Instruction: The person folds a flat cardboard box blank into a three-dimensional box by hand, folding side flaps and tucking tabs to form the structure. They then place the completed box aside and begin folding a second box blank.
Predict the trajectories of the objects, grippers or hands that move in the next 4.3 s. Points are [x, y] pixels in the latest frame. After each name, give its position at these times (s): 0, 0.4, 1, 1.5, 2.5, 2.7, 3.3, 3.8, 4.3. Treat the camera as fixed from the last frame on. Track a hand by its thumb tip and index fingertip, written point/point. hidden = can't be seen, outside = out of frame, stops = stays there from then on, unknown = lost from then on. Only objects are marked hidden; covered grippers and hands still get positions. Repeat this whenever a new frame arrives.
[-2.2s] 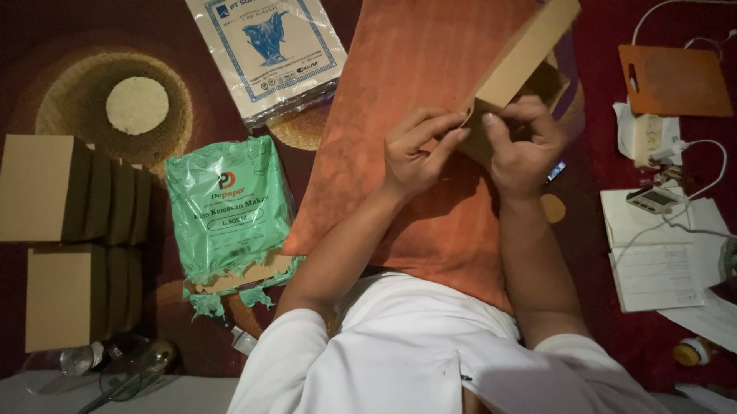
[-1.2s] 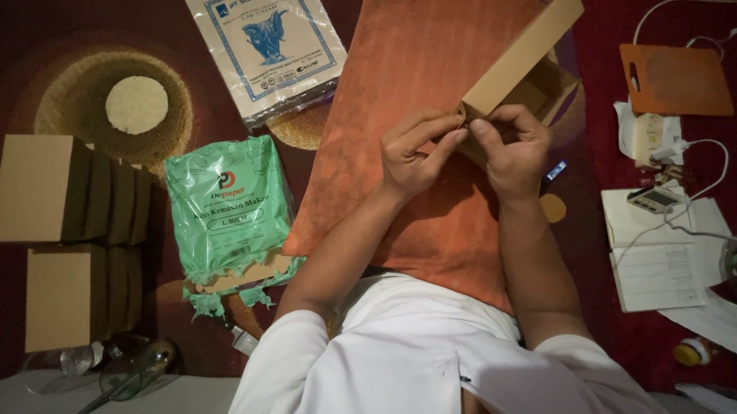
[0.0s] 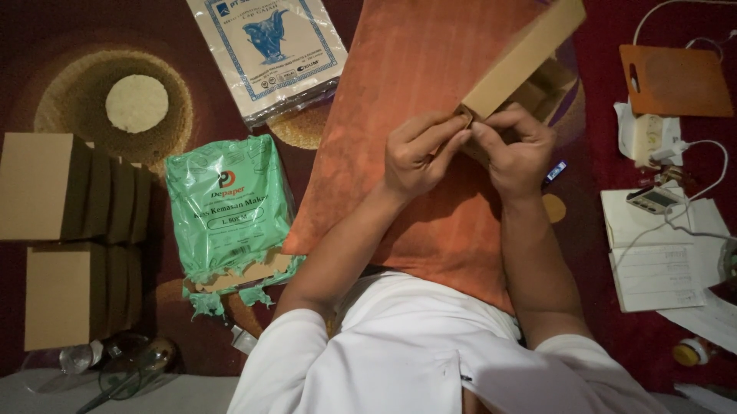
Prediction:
folded brown cardboard box: [525, 77] [525, 77] [513, 73] [450, 64] [446, 62] [445, 63] [445, 63] [471, 64] [465, 61]
left hand: [469, 131]/[469, 120] [464, 127]/[466, 121] [464, 131]/[451, 107] [378, 93]/[363, 75] [378, 92]/[361, 75] [370, 95]/[356, 79] [392, 102]/[372, 79] [453, 138]/[445, 112] [455, 133]/[450, 109]
right hand: [468, 121]/[479, 124] [474, 122]/[475, 116] [455, 150]/[457, 138] [485, 120]/[540, 63] [464, 132]/[480, 99] [461, 136]/[480, 100] [459, 139]/[475, 108] [459, 130]/[473, 101] [452, 136]/[482, 78]

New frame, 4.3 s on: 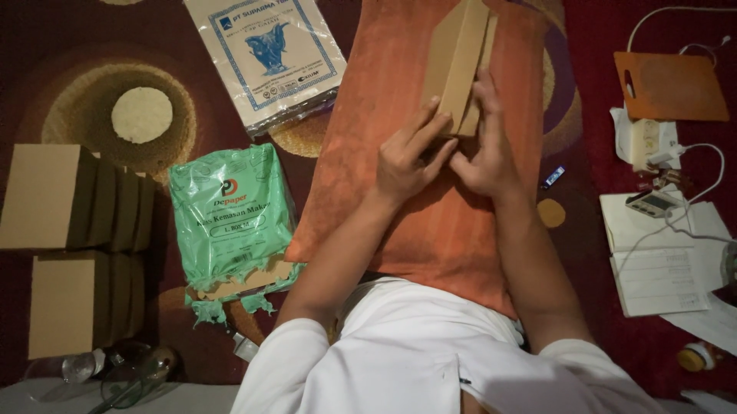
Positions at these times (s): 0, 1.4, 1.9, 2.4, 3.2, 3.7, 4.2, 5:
folded brown cardboard box: [459, 69] [478, 137] outside outside [19, 360] stops
cream power strip: [646, 145] [646, 145] [646, 145] [646, 145] [646, 145] [646, 145] [646, 145] [599, 245]
white charger with cable: [668, 155] hidden hidden hidden hidden [545, 91] [653, 152] [623, 266]
left hand: [451, 138]/[445, 115] [430, 155]/[441, 128] [49, 280]/outside [66, 337]/outside [59, 383]/[25, 398] [43, 406]/outside [64, 314]/[64, 325] [101, 243]/[90, 255]
right hand: [449, 141]/[475, 85] [502, 166]/[502, 118] [467, 145]/[454, 129] unknown

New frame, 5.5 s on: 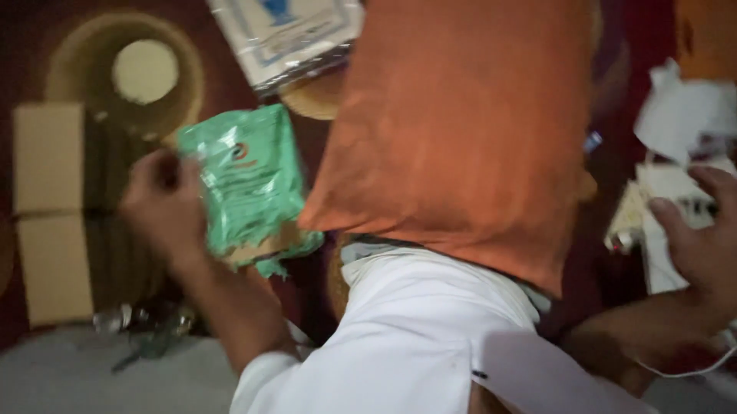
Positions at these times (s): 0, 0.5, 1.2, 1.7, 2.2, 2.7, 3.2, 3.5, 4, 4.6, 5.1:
green plastic bag of box blanks: [245, 182] [245, 182] [245, 182] [245, 182] [245, 182] [245, 182] [245, 182] outside outside [213, 191] [212, 174]
right hand: [662, 201]/[692, 173] [517, 254]/[527, 212] [478, 164]/[477, 150] [426, 155]/[424, 144] [362, 142]/[356, 131] [239, 234]/[231, 225] [224, 235]/[219, 236] [224, 226]/[219, 225] [238, 192]/[230, 186] [377, 74]/[368, 63] [389, 72]/[379, 61]

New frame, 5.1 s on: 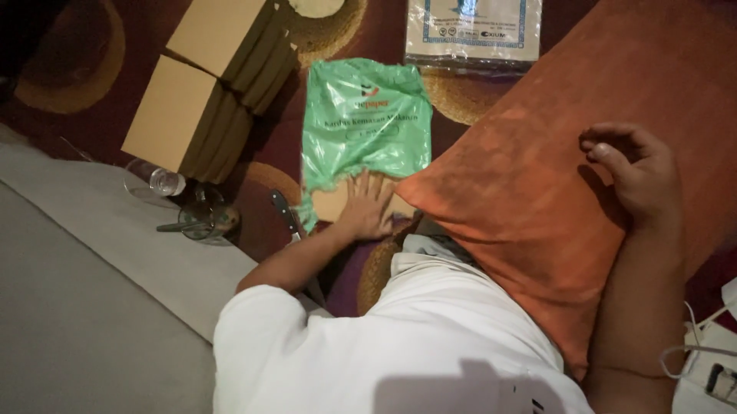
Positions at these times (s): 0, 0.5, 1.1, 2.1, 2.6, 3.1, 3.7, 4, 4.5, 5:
flat brown cardboard box blank: [357, 201] [346, 172] [354, 197] [351, 129] [379, 86] [359, 109] [367, 26] [394, 41] [429, 60] [415, 86]
green plastic bag of box blanks: [366, 132] [358, 119] [360, 125] [359, 85] [376, 50] [352, 73] [356, 18] [407, 2] outside outside
left hand: [396, 218]/[393, 180] [379, 197]/[381, 164] [391, 224]/[385, 222] [349, 138]/[355, 113] [382, 102]/[386, 85] [352, 129]/[356, 103] [354, 32]/[344, 1] outside [428, 91]/[440, 71] [403, 133]/[415, 118]
right hand: [597, 147]/[595, 132] [593, 148]/[593, 135] [593, 151]/[597, 133] [592, 143]/[593, 132] [599, 151]/[602, 138] [592, 155]/[593, 141] [595, 156]/[596, 141] [598, 151]/[597, 136] [601, 151]/[599, 136] [584, 157]/[584, 138]

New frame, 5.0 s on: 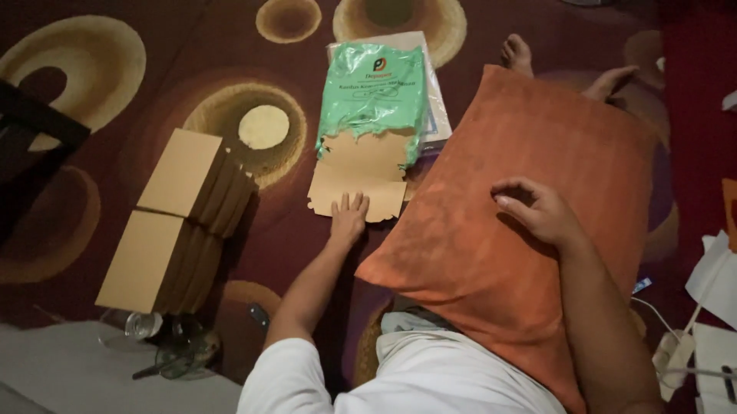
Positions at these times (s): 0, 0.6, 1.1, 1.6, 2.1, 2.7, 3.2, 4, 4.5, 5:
flat brown cardboard box blank: [360, 173] [402, 116] [573, 140] [539, 157] [518, 152] [521, 149] [563, 169] [573, 168] [571, 167] [562, 161]
left hand: [359, 213]/[368, 198] [388, 191]/[403, 144] [554, 180]/[573, 162] [526, 170]/[517, 162] [518, 172]/[504, 155] [573, 222]/[551, 229] [507, 161]/[492, 145] [512, 174]/[522, 148] [542, 168]/[533, 181] [534, 158]/[535, 139]
right hand: [499, 203]/[494, 188] [534, 175]/[528, 171] [645, 165]/[624, 139] [643, 155]/[610, 137] [588, 179]/[600, 172] [564, 186]/[583, 168] [628, 188]/[635, 174] [641, 175]/[628, 167] [593, 196]/[586, 186] [591, 194]/[594, 159]

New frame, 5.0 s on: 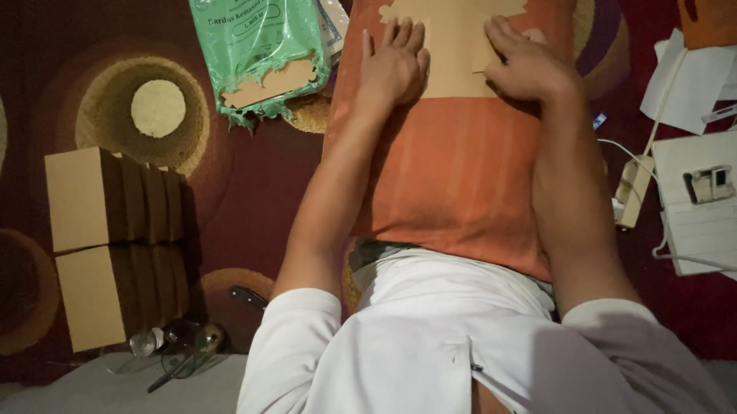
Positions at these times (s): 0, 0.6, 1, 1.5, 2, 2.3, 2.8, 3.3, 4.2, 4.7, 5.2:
flat brown cardboard box blank: [454, 38] [450, 36] [450, 40] [452, 33] [447, 38] [448, 39] [454, 46] [452, 52] [454, 46] [452, 38] [461, 10]
left hand: [422, 48]/[419, 22] [415, 90]/[413, 94] [414, 102]/[403, 99] [399, 95]/[376, 79] [400, 118]/[372, 92] [400, 119]/[385, 100] [399, 136]/[399, 134] [388, 149]/[385, 145] [394, 140]/[395, 121] [408, 123]/[402, 95] [411, 71]/[416, 43]
right hand: [492, 66]/[488, 19] [487, 89]/[493, 92] [487, 98]/[484, 88] [517, 90]/[536, 68] [503, 113]/[531, 84] [502, 113]/[524, 91] [499, 139]/[504, 122] [495, 142]/[490, 124] [505, 136]/[512, 112] [498, 127]/[523, 94] [528, 91]/[522, 81]

